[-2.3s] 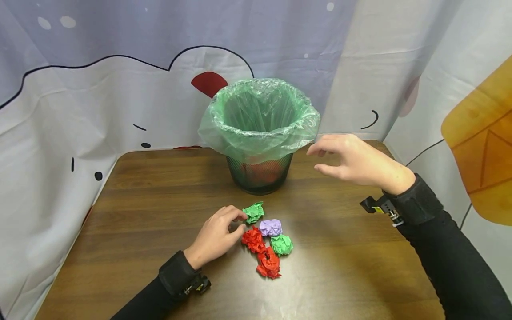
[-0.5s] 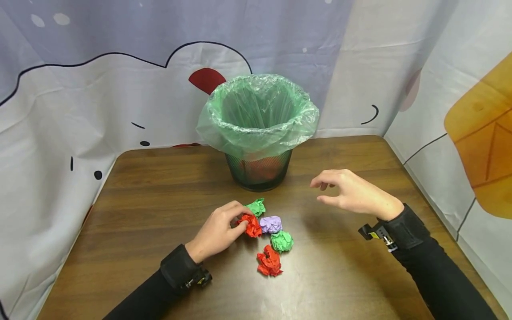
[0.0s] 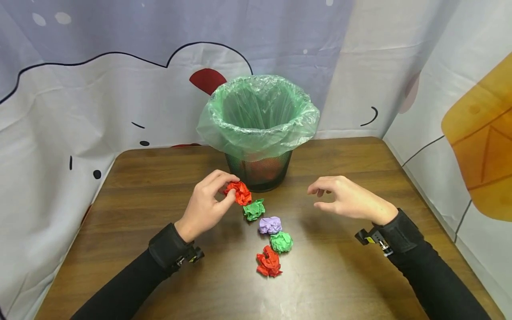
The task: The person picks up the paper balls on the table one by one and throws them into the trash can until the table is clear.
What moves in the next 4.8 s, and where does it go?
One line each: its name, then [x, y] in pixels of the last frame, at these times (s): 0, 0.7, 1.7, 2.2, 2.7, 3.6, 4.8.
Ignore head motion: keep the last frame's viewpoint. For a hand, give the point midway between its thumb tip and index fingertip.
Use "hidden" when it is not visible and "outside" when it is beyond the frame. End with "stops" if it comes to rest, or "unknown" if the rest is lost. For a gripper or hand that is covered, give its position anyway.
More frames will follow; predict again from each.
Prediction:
red crumpled paper ball: [238, 192] [227, 141] [242, 98] hidden hidden hidden hidden
left hand: [234, 185] [218, 133] [235, 91] [226, 100] [209, 123] [213, 162] unknown
right hand: [307, 200] [307, 206] [306, 212] [306, 214] [304, 214] [300, 218] [272, 255]

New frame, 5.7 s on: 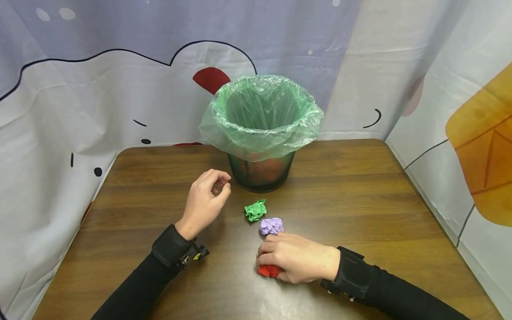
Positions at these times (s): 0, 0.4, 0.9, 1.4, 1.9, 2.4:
red crumpled paper ball: [270, 268] [269, 267] [272, 239] [281, 183] [283, 136] [283, 97]
right hand: [264, 268] [266, 263] [267, 240] [276, 188] [278, 142] [277, 102]

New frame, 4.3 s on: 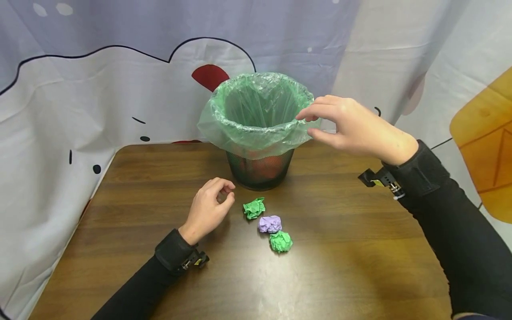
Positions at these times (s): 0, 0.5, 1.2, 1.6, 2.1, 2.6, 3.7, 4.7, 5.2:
green crumpled paper ball: [254, 208] [254, 208] [254, 208] [254, 208] [256, 208] [251, 211] [230, 160] [220, 76] [232, 61]
left hand: [231, 191] [234, 191] [240, 192] [249, 194] [258, 206] [253, 211] [234, 159] [226, 73] [234, 59]
right hand: [300, 128] [300, 162] [295, 189] [295, 196] [298, 198] [299, 201] [297, 206] [298, 209] [299, 210]

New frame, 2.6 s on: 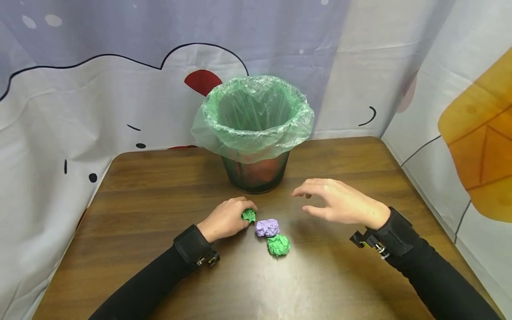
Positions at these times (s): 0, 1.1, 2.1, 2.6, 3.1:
green crumpled paper ball: [248, 215] [222, 165] [208, 82] [221, 66] [229, 61]
left hand: [249, 215] [227, 164] [215, 78] [224, 64] [233, 62]
right hand: [294, 203] [293, 209] [294, 211] stops

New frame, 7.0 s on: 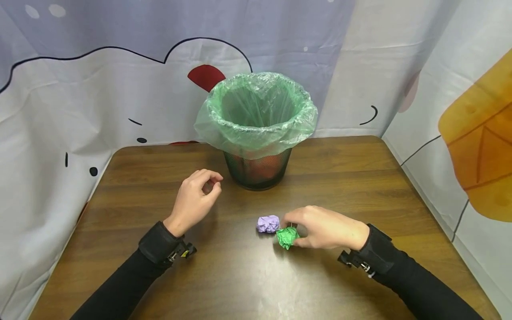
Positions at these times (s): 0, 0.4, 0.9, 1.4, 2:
green crumpled paper ball: [287, 236] [290, 217] [293, 184] [291, 142] [278, 98]
left hand: [218, 182] [218, 185] [219, 188] [220, 190] [221, 193]
right hand: [284, 237] [289, 217] [293, 185] [293, 143] [281, 99]

